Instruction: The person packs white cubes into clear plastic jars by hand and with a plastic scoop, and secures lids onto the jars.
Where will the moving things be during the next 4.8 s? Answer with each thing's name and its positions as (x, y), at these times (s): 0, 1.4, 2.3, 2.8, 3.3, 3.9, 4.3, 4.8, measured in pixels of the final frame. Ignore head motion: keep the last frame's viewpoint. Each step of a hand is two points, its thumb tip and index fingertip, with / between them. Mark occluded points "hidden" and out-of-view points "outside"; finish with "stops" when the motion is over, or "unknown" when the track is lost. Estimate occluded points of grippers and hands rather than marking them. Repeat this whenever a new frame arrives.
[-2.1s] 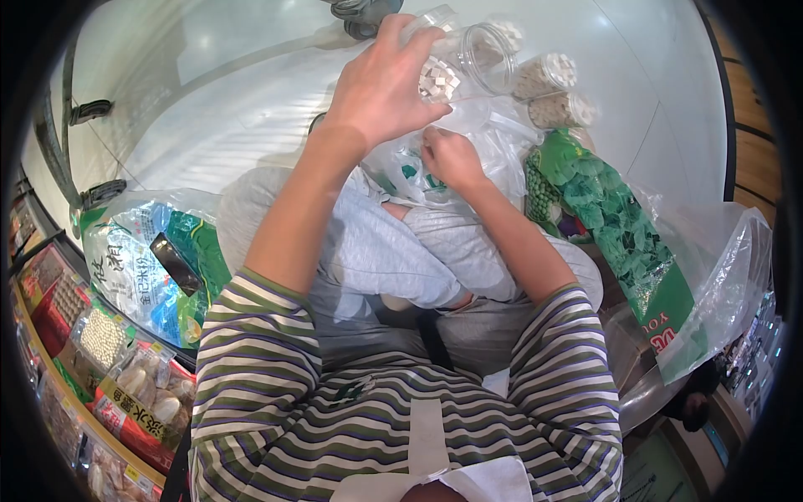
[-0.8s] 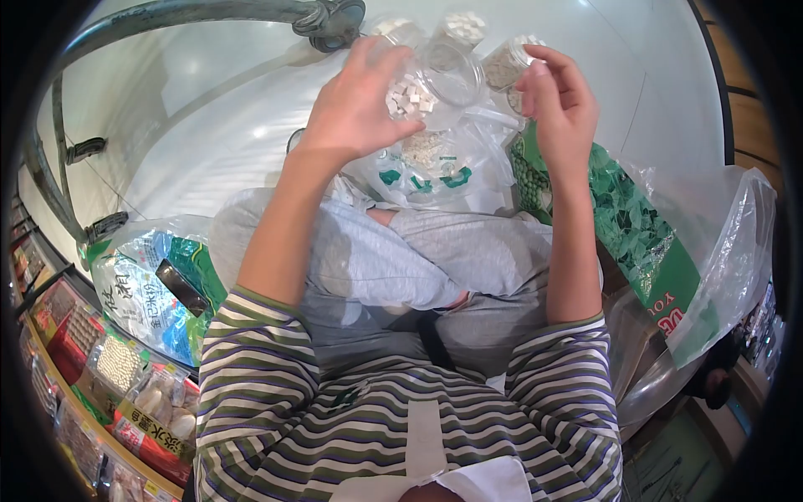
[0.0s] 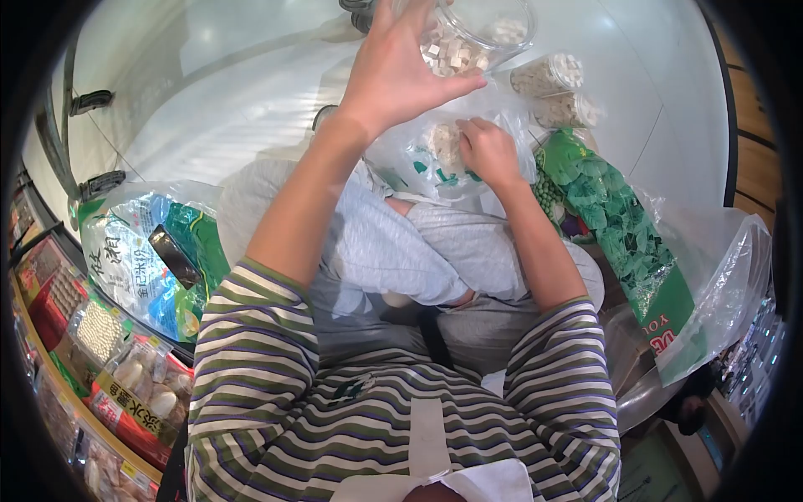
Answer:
clear plastic jar partly filled with white cubes: (472, 35) (468, 65) (470, 57) (469, 58) (468, 57) (467, 56) (456, 46) (475, 69)
left hand: (476, 79)/(451, 2) (453, 99)/(448, 32) stops
right hand: (464, 138)/(459, 127) (538, 98)/(541, 100) (462, 133)/(465, 128) (461, 132)/(463, 130) (459, 131)/(462, 130) (477, 131)/(476, 128) (493, 112)/(500, 92) (502, 99)/(522, 59)

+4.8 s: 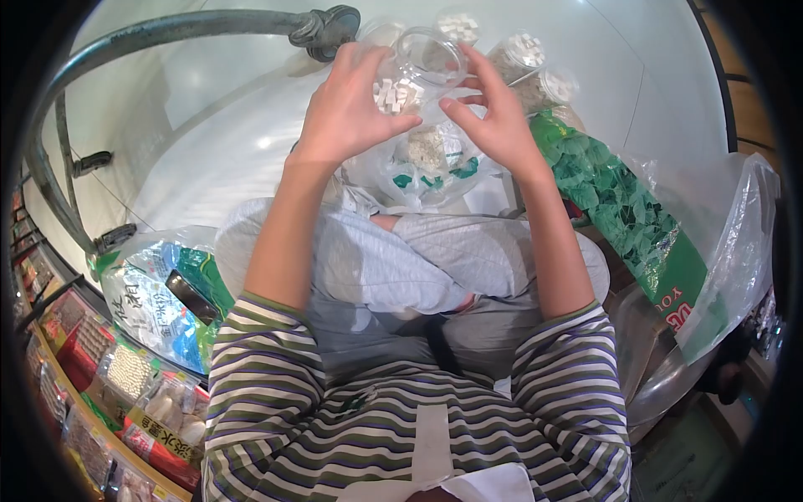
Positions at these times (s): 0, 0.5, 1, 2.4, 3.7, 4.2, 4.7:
clear plastic jar partly filled with white cubes: (413, 75) (328, 83) (321, 95) stops
translucent plastic scoop: (425, 105) (425, 105) (425, 105) (420, 106) (480, 128) (486, 116) (478, 134)
left hand: (411, 117)/(388, 52) (344, 115)/(308, 76) (328, 129)/(280, 96) (425, 184)/(427, 179) (390, 159)/(376, 148) (399, 145)/(395, 139) (387, 145)/(380, 141)
right hand: (447, 98)/(462, 51) (437, 118)/(433, 88) (450, 110)/(446, 86) (482, 110)/(475, 97) (532, 170)/(534, 163) (531, 156)/(528, 146) (527, 170)/(529, 161)

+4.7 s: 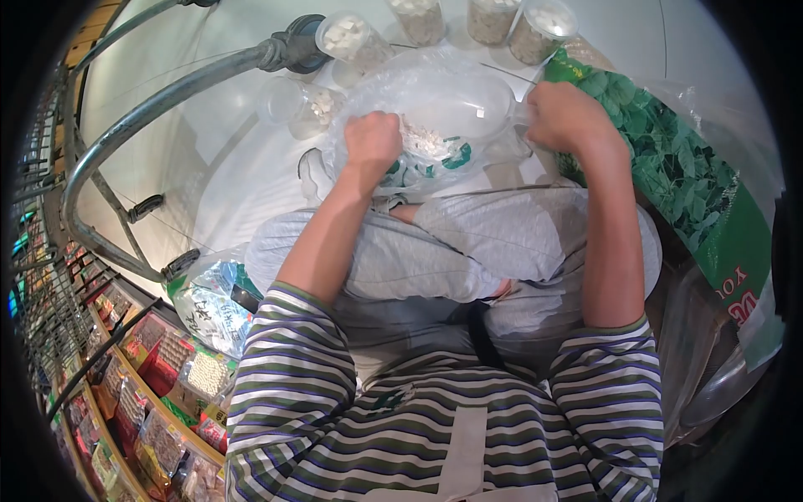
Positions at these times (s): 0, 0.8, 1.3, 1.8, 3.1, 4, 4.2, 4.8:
translucent plastic scoop: (457, 104) (444, 88) (421, 72) (426, 70) (438, 72) (420, 72) stops
left hand: (395, 134)/(387, 132) (409, 99)/(411, 108) (407, 127)/(404, 113) (409, 114)/(407, 103) (435, 131)/(431, 123) (427, 179)/(428, 174) (401, 133)/(401, 127) (418, 135)/(412, 128)
right hand: (541, 129)/(543, 117) (525, 101)/(525, 94) (526, 96)/(515, 83) (525, 96)/(511, 77) (539, 98)/(527, 87) (526, 96)/(516, 85) stops

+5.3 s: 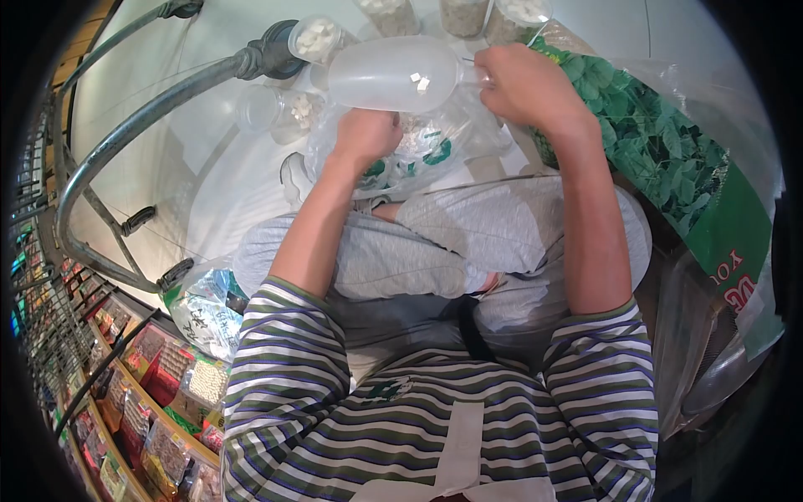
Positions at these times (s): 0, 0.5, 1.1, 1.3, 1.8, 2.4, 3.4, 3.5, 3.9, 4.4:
translucent plastic scoop: (397, 75) (401, 79) (390, 65) (387, 59) (390, 58) (396, 63) stops
left hand: (393, 128)/(393, 123) (411, 154)/(412, 152) (398, 169)/(397, 170) (372, 118)/(375, 121) (378, 112)/(380, 98) (379, 116)/(380, 104) (407, 118)/(411, 113) (408, 117)/(412, 109) (409, 124)/(412, 119) (416, 121)/(416, 114)

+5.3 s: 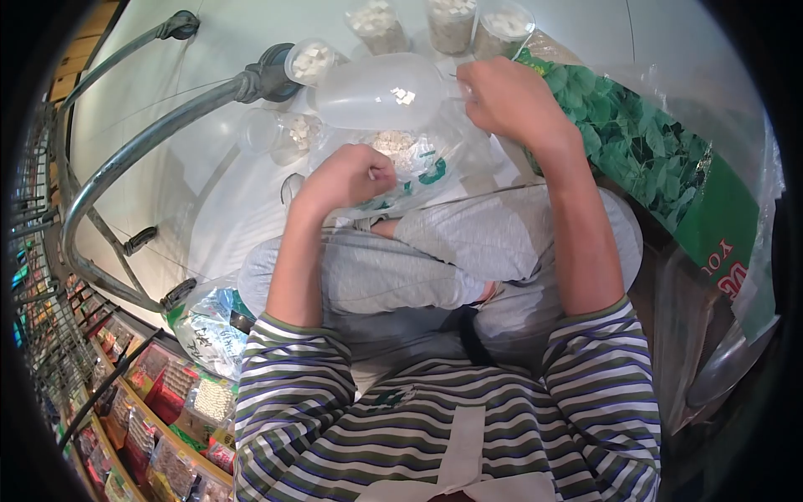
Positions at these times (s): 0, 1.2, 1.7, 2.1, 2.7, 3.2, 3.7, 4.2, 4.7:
translucent plastic scoop: (381, 92) (385, 98) (380, 103) (393, 105) (369, 90) (376, 91) (378, 93) (384, 95) (387, 94)
left hand: (386, 186)/(388, 183) (394, 155)/(390, 151) (402, 192)/(405, 187) (370, 116)/(368, 115) (372, 149)/(377, 145) (368, 160)/(367, 153) (373, 157)/(370, 155) (376, 155)/(373, 153) (392, 126)/(391, 130)
right hand: (480, 100)/(478, 89) (483, 104)/(477, 93) (484, 105)/(478, 97) (471, 114)/(470, 102) (469, 96)/(475, 86) (477, 95)/(476, 89) (478, 97)/(471, 86) stops

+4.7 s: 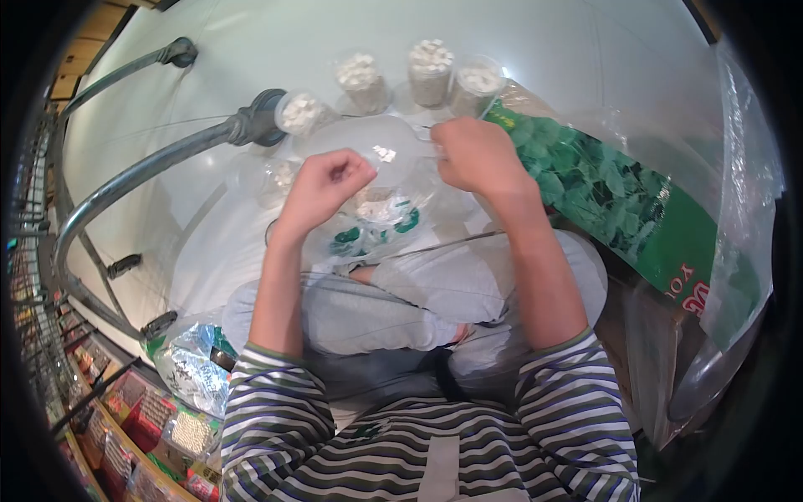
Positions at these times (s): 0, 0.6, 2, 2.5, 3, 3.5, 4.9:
translucent plastic scoop: (368, 149) (364, 150) (387, 147) (376, 149) (369, 145) (376, 153) (370, 150)
left hand: (371, 180)/(371, 183) (350, 205)/(352, 205) (371, 199)/(369, 200) (363, 165)/(359, 161) (373, 216)/(380, 197) (376, 185)/(359, 195) (370, 192)/(369, 191)
right hand: (453, 157)/(451, 151) (451, 154)/(448, 145) (448, 165)/(448, 155) (454, 157)/(448, 149) (450, 154)/(447, 147) (423, 155)/(421, 145) (422, 156)/(418, 142)

